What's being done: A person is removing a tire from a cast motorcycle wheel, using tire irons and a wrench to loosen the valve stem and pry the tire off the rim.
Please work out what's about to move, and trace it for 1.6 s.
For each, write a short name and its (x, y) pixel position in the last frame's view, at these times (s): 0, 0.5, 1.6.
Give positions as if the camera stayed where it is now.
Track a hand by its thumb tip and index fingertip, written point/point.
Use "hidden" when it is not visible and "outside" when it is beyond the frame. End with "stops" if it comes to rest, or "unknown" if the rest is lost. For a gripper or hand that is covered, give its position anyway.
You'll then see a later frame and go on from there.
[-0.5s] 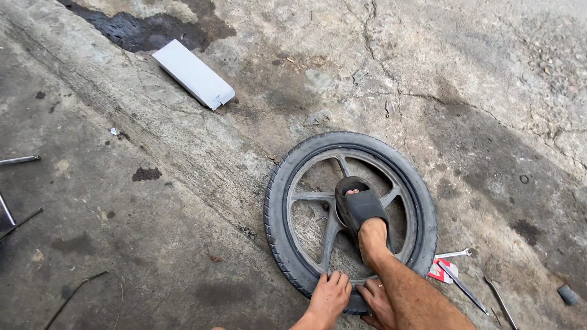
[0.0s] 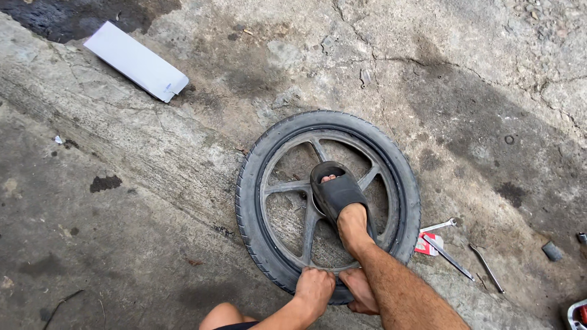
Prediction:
right hand: (369, 235)/(357, 245) (375, 191)/(327, 169) (373, 207)/(331, 169)

